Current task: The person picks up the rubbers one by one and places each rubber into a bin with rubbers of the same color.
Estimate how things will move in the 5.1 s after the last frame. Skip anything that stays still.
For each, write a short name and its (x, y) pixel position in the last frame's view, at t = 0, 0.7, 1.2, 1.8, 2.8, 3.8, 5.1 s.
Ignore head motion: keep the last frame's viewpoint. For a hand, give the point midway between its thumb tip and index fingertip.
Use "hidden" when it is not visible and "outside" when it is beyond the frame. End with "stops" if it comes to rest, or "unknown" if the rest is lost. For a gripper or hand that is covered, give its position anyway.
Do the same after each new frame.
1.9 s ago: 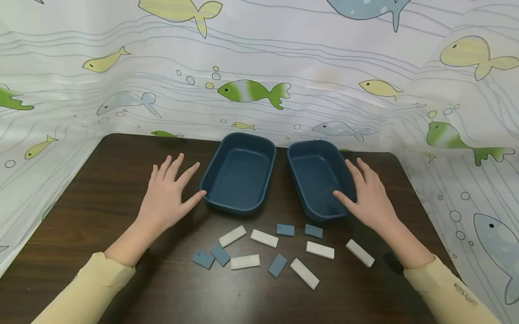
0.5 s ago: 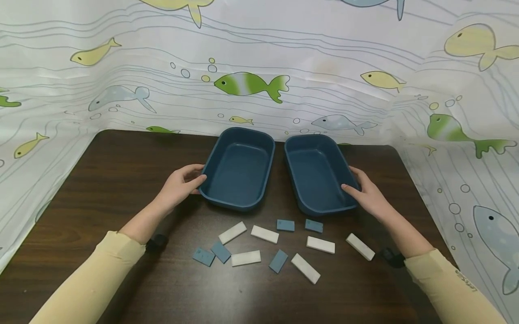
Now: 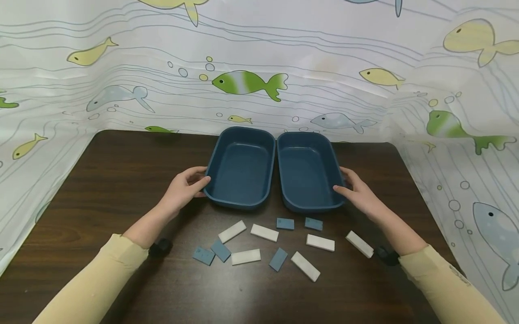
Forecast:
blue plastic bin: (311, 172) (300, 167) (297, 166) stops
white rectangular rubber: (360, 244) (360, 244) (360, 244) (360, 244) (360, 244) (360, 244) (343, 224)
right hand: (335, 177) (324, 176) (320, 173) (321, 173) (343, 207) (351, 240) (336, 223)

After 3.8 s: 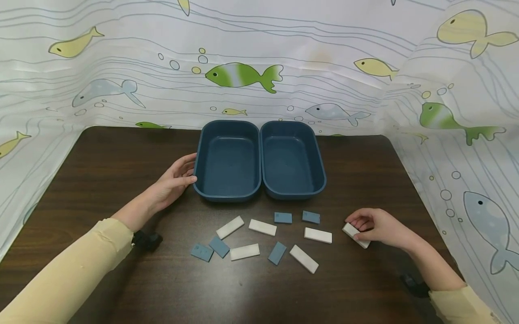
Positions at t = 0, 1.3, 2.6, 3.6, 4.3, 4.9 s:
white rectangular rubber: (356, 236) (339, 218) (242, 170) (227, 187) stops
right hand: (348, 233) (333, 216) (231, 169) (215, 183) stops

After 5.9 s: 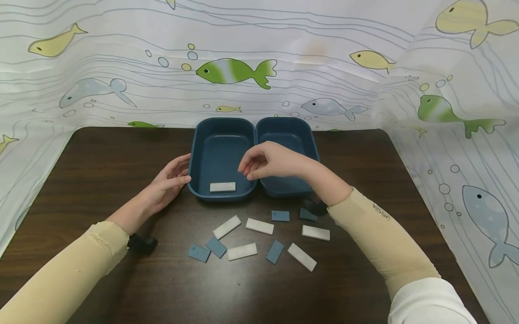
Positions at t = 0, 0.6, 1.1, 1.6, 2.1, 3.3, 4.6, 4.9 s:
white rectangular rubber: (315, 232) (315, 232) (315, 232) (315, 232) (315, 232) (314, 234) (294, 216) (285, 209)
right hand: (240, 176) (280, 187) (300, 205) (307, 219) (311, 228) (308, 236) (287, 217) (278, 209)

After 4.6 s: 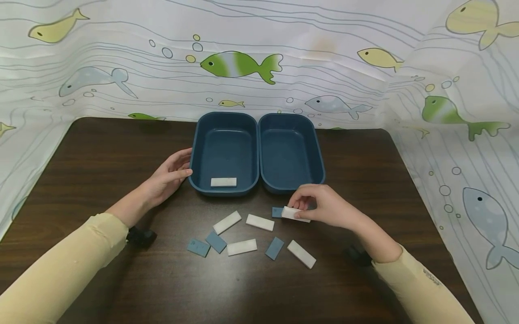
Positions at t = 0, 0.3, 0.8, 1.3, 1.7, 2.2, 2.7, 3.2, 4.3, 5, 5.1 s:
white rectangular rubber: (296, 214) (287, 207) (274, 193) (259, 179) (246, 174) (238, 172) (232, 170) (230, 168) (225, 171) stops
right hand: (289, 214) (280, 206) (266, 192) (251, 178) (237, 173) (227, 171) (221, 169) (219, 167) stops

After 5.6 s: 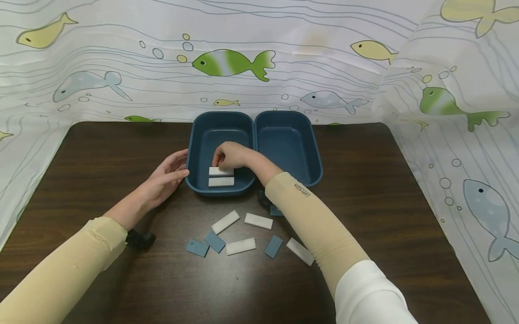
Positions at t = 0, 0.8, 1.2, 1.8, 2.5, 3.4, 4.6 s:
right hand: (212, 168) (207, 159) (204, 157) (211, 168) (233, 194) (271, 218) (293, 239)

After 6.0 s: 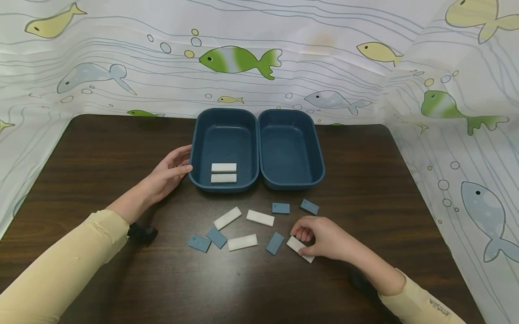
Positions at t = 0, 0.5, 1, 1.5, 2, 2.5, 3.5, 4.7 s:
white rectangular rubber: (301, 249) (299, 249) (296, 249) (290, 245) (287, 233) (280, 217) (259, 186) (249, 161)
right hand: (293, 247) (291, 248) (287, 249) (281, 246) (278, 234) (270, 218) (249, 186) (238, 160)

